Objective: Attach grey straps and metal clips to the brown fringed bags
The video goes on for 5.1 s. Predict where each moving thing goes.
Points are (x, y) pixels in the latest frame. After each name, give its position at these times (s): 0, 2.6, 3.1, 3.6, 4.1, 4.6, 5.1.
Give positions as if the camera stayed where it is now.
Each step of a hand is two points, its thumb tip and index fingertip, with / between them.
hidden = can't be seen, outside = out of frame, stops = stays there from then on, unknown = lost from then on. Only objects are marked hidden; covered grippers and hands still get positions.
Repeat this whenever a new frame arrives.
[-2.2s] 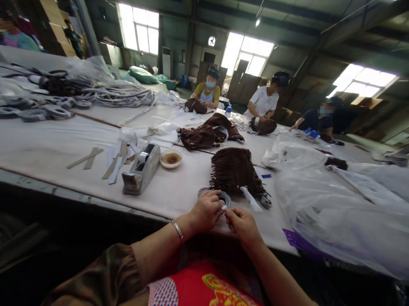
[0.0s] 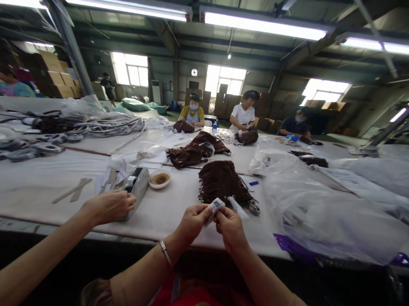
brown fringed bag with wrapped strap: (221, 182) (255, 140) stops
brown fringed bag with metal clip strap: (188, 155) (190, 148) (194, 140) (211, 142) (223, 195) (220, 195) (216, 194)
left hand: (214, 209)/(217, 215) (185, 154)/(178, 150) (187, 144)/(186, 145) (203, 146)/(201, 146) (193, 203)/(194, 199) (194, 202)/(195, 198) (233, 255)/(231, 241)

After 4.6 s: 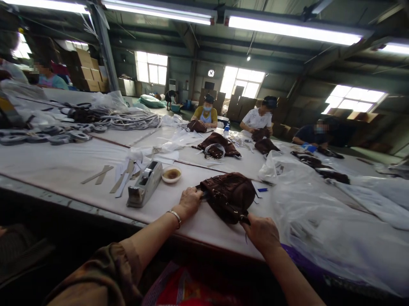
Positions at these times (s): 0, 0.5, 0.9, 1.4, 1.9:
left hand: (202, 199)/(203, 196) (237, 253)/(236, 240) (200, 243)/(203, 229) (214, 228)/(206, 223) (205, 228)/(202, 223)
right hand: (243, 220)/(248, 223) (230, 225)/(233, 211) (224, 234)/(215, 222) (244, 224)/(241, 227) (214, 226)/(211, 222)

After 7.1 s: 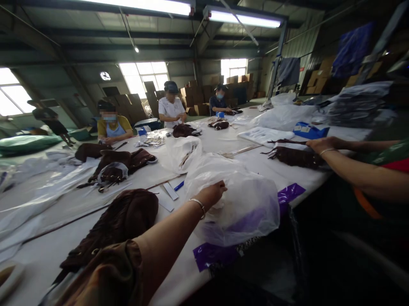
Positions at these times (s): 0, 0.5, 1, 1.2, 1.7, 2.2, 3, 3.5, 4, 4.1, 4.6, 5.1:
brown fringed bag with metal clip strap: hidden hidden (87, 259) (78, 271) outside outside outside outside (28, 300) (26, 302) (38, 296) (43, 294)
left hand: (226, 190)/(226, 190) (210, 224)/(207, 232) outside outside outside outside outside outside outside outside outside outside

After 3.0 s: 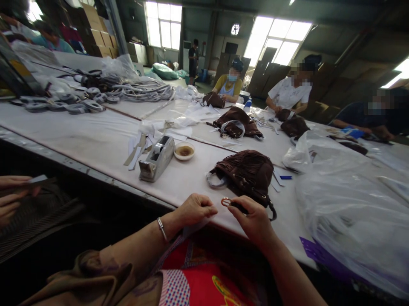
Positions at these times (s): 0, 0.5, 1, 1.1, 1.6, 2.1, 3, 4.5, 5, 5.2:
translucent white wrapping sleeve: (195, 227) (200, 222) (217, 209) (218, 210) (215, 213) (221, 219) (215, 210) (228, 210) (234, 208) (235, 208)
left hand: (217, 212)/(212, 216) (218, 211)/(213, 213) (220, 214)/(215, 217) (222, 213)/(213, 219) (216, 216)/(214, 220) (221, 221)/(217, 224) (216, 211)/(212, 217) (227, 213)/(223, 211) (218, 222)/(219, 216) (213, 222)/(217, 218)
right hand: (230, 208)/(229, 204) (230, 210)/(226, 208) (228, 212)/(226, 210) (225, 214)/(224, 213) (232, 214)/(233, 221) (226, 217)/(227, 224) (222, 210)/(223, 217) (232, 206)/(230, 208) (252, 205)/(249, 205) (255, 203)/(253, 202)

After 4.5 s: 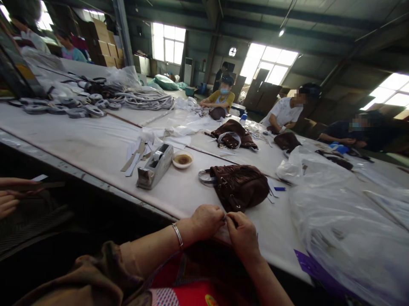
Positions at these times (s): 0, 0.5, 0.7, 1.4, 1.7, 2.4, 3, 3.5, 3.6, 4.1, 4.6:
brown fringed bag with metal clip strap: (240, 186) (238, 186) (238, 187) (239, 186) (237, 186) (233, 185) (231, 184) (234, 179) (235, 178) (237, 188) (240, 187)
translucent white wrapping sleeve: (225, 220) (231, 218) (232, 218) (225, 216) (218, 216) (207, 220) (192, 215) (192, 212) (192, 211) (192, 208) (202, 214)
left hand: (224, 224)/(220, 222) (215, 233)/(216, 226) (210, 233)/(214, 229) (203, 227)/(213, 212) (194, 213)/(191, 214) (190, 216)/(189, 216) (179, 217)/(181, 201) (183, 210)/(175, 212) (184, 211)/(177, 213) (192, 212)/(186, 221) (196, 206)/(194, 207)
right hand: (229, 216)/(227, 218) (248, 215)/(246, 215) (251, 214)/(250, 213) (246, 212)/(246, 214) (247, 214)/(248, 217) (223, 225)/(218, 221) (202, 218)/(202, 222) unknown

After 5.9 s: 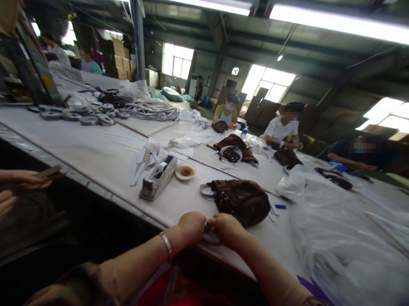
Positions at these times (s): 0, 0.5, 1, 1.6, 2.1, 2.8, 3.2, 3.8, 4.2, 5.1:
left hand: (202, 228)/(201, 230) (206, 226)/(204, 229) (206, 224)/(205, 220) (207, 232)/(210, 231) (212, 248)/(213, 233) (210, 241)/(212, 237) (205, 238)/(211, 239) (199, 244)/(212, 227) (200, 239)/(212, 230) (200, 240)/(211, 230)

